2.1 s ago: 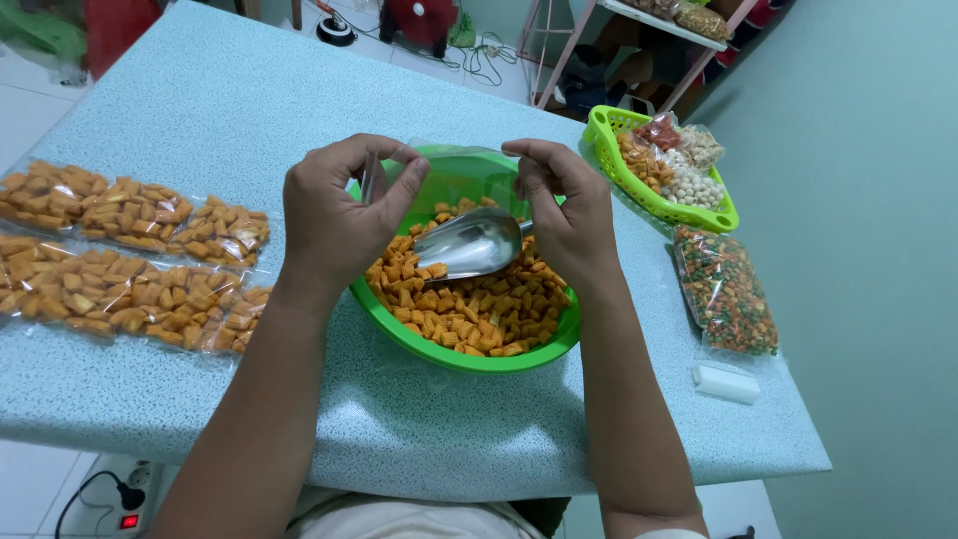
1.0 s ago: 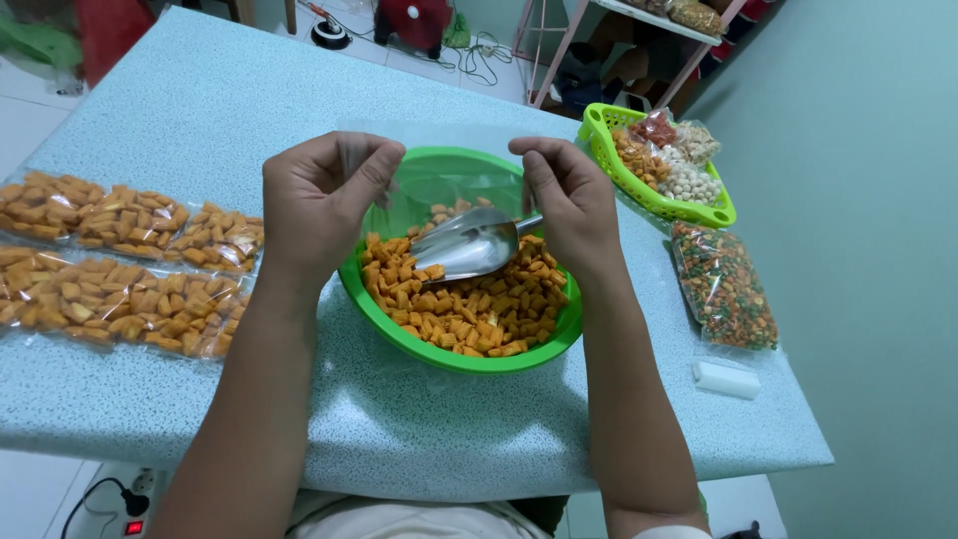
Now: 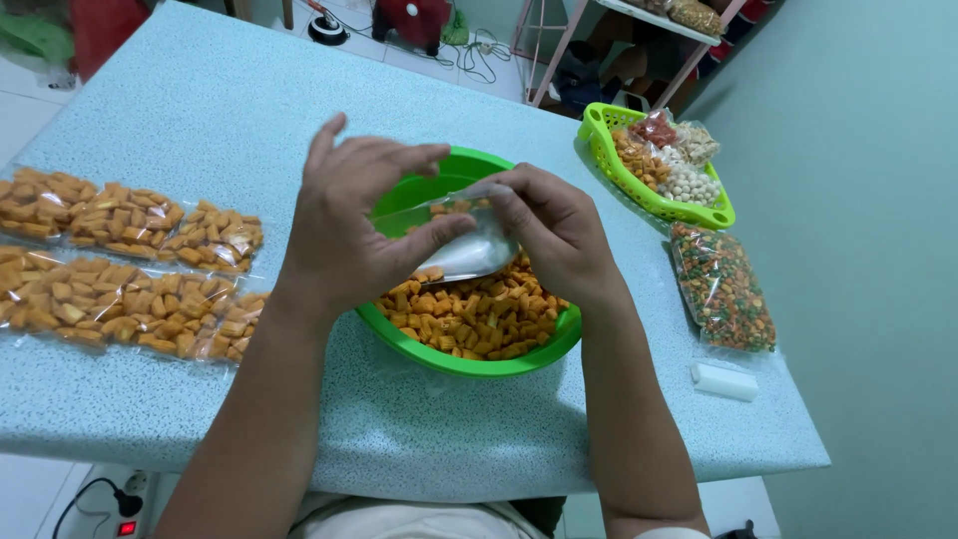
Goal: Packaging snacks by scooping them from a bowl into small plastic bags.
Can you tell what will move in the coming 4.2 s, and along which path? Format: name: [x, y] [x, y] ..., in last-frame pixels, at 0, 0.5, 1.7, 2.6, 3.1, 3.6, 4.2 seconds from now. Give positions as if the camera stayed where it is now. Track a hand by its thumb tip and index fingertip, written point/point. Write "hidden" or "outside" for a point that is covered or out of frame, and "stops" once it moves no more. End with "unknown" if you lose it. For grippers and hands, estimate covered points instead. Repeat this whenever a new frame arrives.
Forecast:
small clear plastic bag: [434, 232] [442, 252] [377, 331] [384, 344] [386, 348] [396, 345] [404, 339]
left hand: [474, 228]/[450, 154] [432, 232]/[449, 200] [383, 287]/[379, 285] [407, 304]/[399, 296] [410, 302]/[390, 302] [410, 310]/[399, 307] [409, 316]/[383, 332]
right hand: [499, 194]/[471, 191] [508, 208]/[490, 204] [424, 281]/[440, 277] [429, 305]/[415, 268] [433, 311]/[423, 285] [432, 296]/[433, 286] [438, 292]/[436, 274]

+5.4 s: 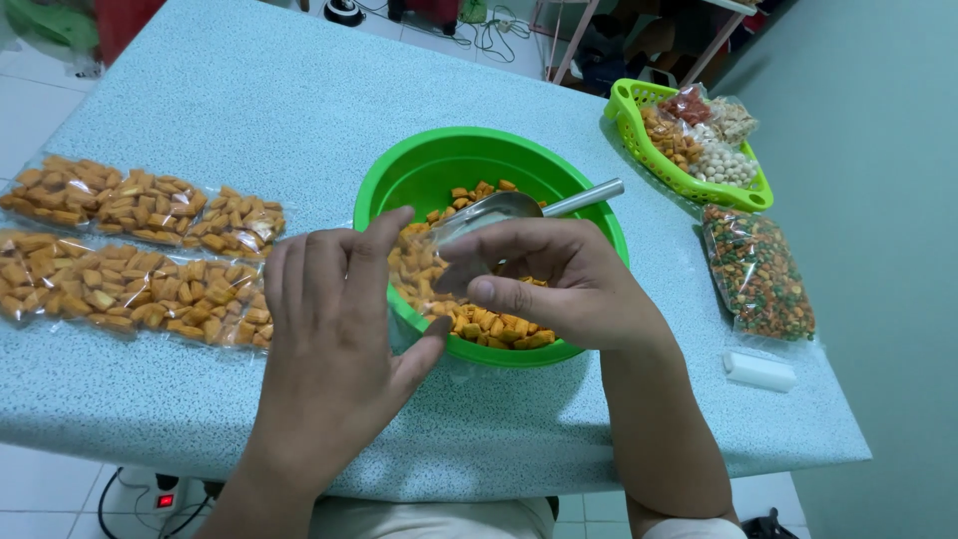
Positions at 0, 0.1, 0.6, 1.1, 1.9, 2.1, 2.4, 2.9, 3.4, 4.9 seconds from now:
small clear plastic bag: [416, 292] [419, 293] [419, 287] [390, 309] [402, 315] [402, 318] [398, 298] [398, 303] [400, 292] [393, 296]
metal scoop: [491, 214] [491, 214] [491, 214] [491, 214] [491, 214] [491, 214] [491, 214] [485, 231] [540, 186] [548, 201]
left hand: [439, 338]/[402, 219] [436, 329]/[408, 225] [431, 323]/[409, 211] [388, 352]/[365, 251] [381, 339]/[388, 275] [400, 348]/[392, 291] [392, 346]/[368, 282] [392, 339]/[372, 287] [383, 326]/[361, 278] [392, 343]/[371, 283]
right hand: [473, 291]/[446, 250] [466, 299]/[448, 274] [458, 339]/[438, 276] [466, 385]/[406, 267] [449, 361]/[413, 320] [472, 325]/[439, 286] [513, 214]/[505, 176] [536, 216]/[543, 211] [587, 172]/[589, 151] [598, 182]/[601, 158]

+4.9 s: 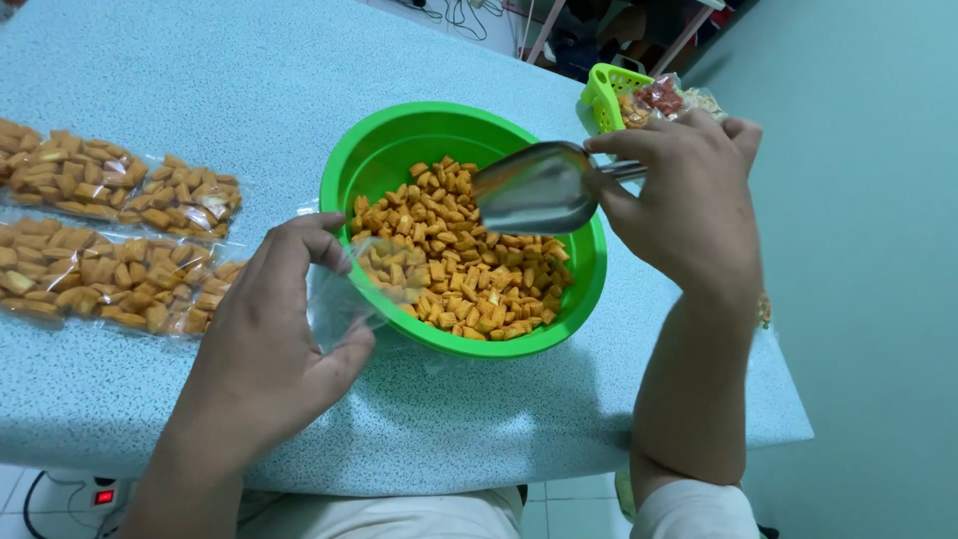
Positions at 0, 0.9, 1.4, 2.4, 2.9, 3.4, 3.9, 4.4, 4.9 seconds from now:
small clear plastic bag: [364, 284] [355, 292] [354, 287] [332, 270] [340, 275] stops
metal scoop: [539, 189] [454, 274] [511, 180] [494, 192] [457, 177] [417, 183] [411, 177] stops
left hand: [363, 334]/[339, 270] [354, 330]/[330, 284] [354, 332]/[330, 281] [337, 316]/[293, 257] [348, 313]/[295, 255] [356, 320]/[319, 262] [376, 301]/[326, 258] [368, 312]/[327, 261] [368, 311]/[327, 265]
right hand: [581, 170]/[585, 146] [502, 264]/[500, 246] [541, 164]/[551, 145] [542, 169]/[540, 165] [534, 155]/[522, 140] [519, 170]/[526, 136] [508, 185]/[525, 139] [518, 183]/[537, 148] [523, 180]/[542, 150]

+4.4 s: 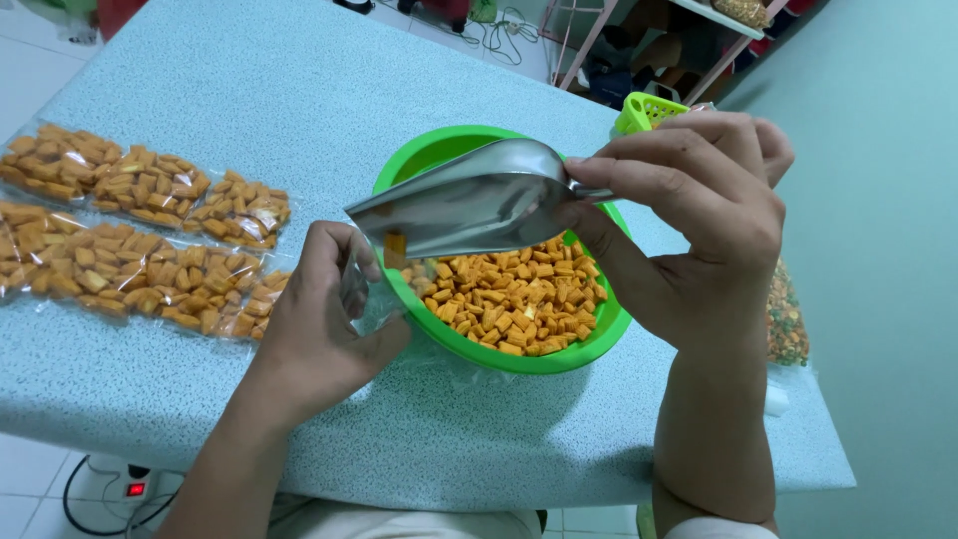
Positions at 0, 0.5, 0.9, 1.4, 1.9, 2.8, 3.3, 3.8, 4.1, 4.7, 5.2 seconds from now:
metal scoop: [472, 201] [477, 197] [547, 162] [529, 205] [530, 203] [472, 209] [513, 173] [503, 224] [500, 227] [529, 191] [483, 209]
left hand: [404, 323]/[369, 272] [405, 322]/[369, 276] [396, 323]/[368, 272] [397, 322]/[366, 271] [388, 331]/[357, 275] [398, 336]/[368, 281] [390, 336]/[366, 279] stops
right hand: [558, 207]/[578, 175] [564, 204]/[584, 177] [587, 147]/[597, 136] [567, 180]/[570, 165] [581, 178]/[578, 172] [550, 210]/[573, 177] [573, 162]/[586, 142] [540, 198]/[543, 189] [539, 198]/[538, 191] [584, 170]/[583, 161] [551, 189]/[554, 166]

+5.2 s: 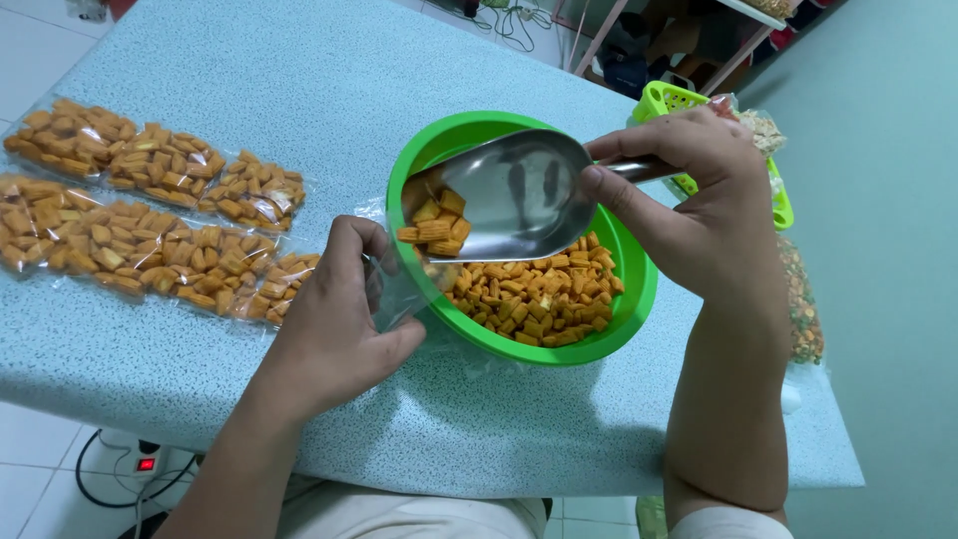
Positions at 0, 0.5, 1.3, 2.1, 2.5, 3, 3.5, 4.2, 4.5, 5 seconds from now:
small clear plastic bag: [404, 281] [404, 287] [403, 278] [394, 274] [347, 288] [395, 289] [414, 297] [417, 302] [412, 301] [388, 287]
metal scoop: [509, 196] [504, 198] [550, 180] [534, 207] [528, 212] [546, 194] [542, 196] [520, 216] [521, 217] [530, 200]
left hand: [408, 328]/[384, 267] [414, 322]/[385, 265] [409, 321]/[383, 264] [401, 322]/[377, 263] [376, 297]/[340, 239] [409, 331]/[385, 270] [428, 332]/[387, 272] [434, 330]/[388, 265] [436, 328]/[382, 266] [413, 320]/[368, 257]
right hand: [581, 177]/[584, 153] [577, 186]/[600, 169] [601, 161]/[613, 145] [574, 178]/[573, 171] [570, 184]/[566, 178] [596, 170]/[594, 161] [614, 166]/[617, 151] [598, 195]/[620, 176] [602, 192]/[617, 176] [578, 172]/[575, 166]

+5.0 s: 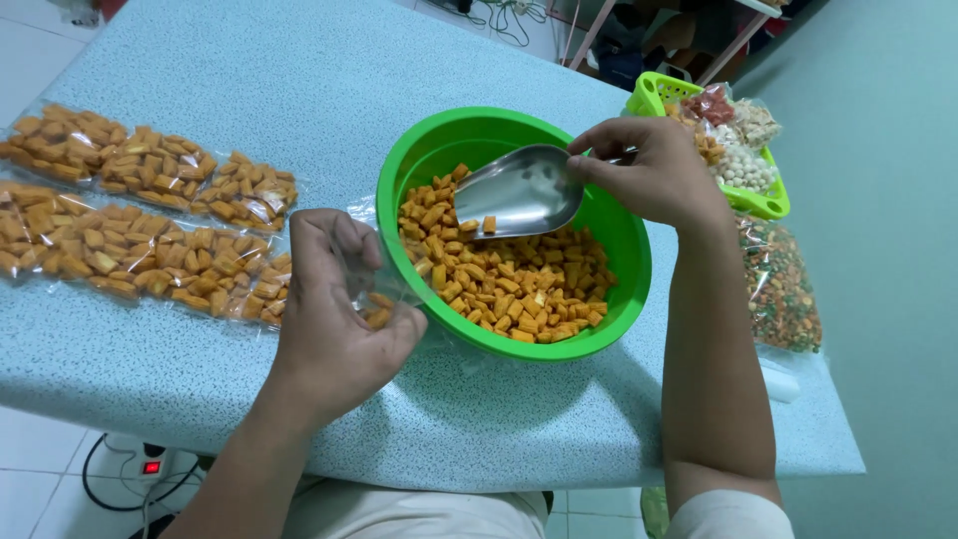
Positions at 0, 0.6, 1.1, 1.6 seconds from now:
small clear plastic bag: [380, 281] [396, 279] [431, 288] [416, 254]
left hand: [406, 314]/[359, 253] [420, 298]/[355, 243] [465, 352]/[440, 275] [419, 346]/[410, 281]
right hand: [570, 164]/[566, 158] [491, 332]/[475, 260] [495, 247]/[498, 237] [504, 249]/[495, 113]

